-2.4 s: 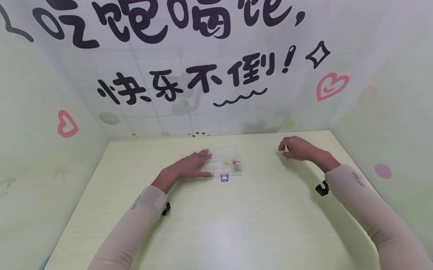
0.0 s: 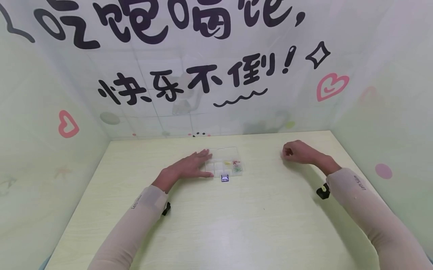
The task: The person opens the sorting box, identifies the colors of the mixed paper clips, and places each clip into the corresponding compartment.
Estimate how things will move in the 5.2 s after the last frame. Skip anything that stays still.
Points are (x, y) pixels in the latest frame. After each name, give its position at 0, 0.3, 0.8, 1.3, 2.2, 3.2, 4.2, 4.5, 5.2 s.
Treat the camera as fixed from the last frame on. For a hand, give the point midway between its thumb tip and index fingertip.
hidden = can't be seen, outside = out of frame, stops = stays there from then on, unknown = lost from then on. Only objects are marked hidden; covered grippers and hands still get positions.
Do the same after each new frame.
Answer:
pink paper clip: (284, 157) (278, 158) (264, 157) (251, 158) (229, 166) (227, 169) stops
right hand: (278, 157) (273, 157) (259, 158) (245, 160) (225, 166) (241, 161) (275, 157) (285, 155) (295, 156)

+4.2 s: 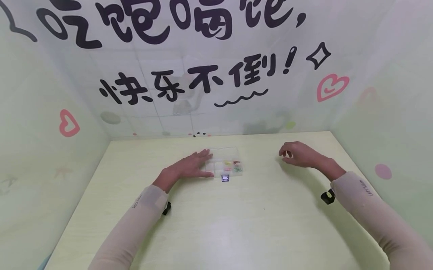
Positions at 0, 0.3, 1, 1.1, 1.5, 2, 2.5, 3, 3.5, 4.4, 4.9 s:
pink paper clip: (302, 156) (302, 156) (302, 156) (302, 156) (302, 156) (302, 157) (302, 158) (300, 158) (288, 157) (264, 159) (249, 162)
right hand: (275, 157) (286, 155) (295, 156) (295, 157) (295, 157) (296, 158) (296, 159) (294, 159) (282, 158) (258, 160) (244, 163)

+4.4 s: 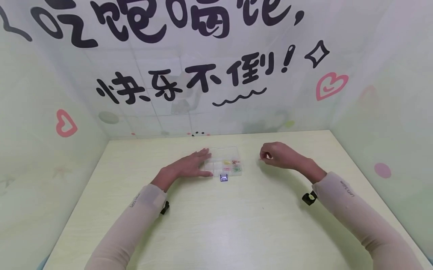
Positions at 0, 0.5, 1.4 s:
pink paper clip: (262, 159) (247, 162) (226, 168)
right hand: (257, 159) (242, 162) (222, 168)

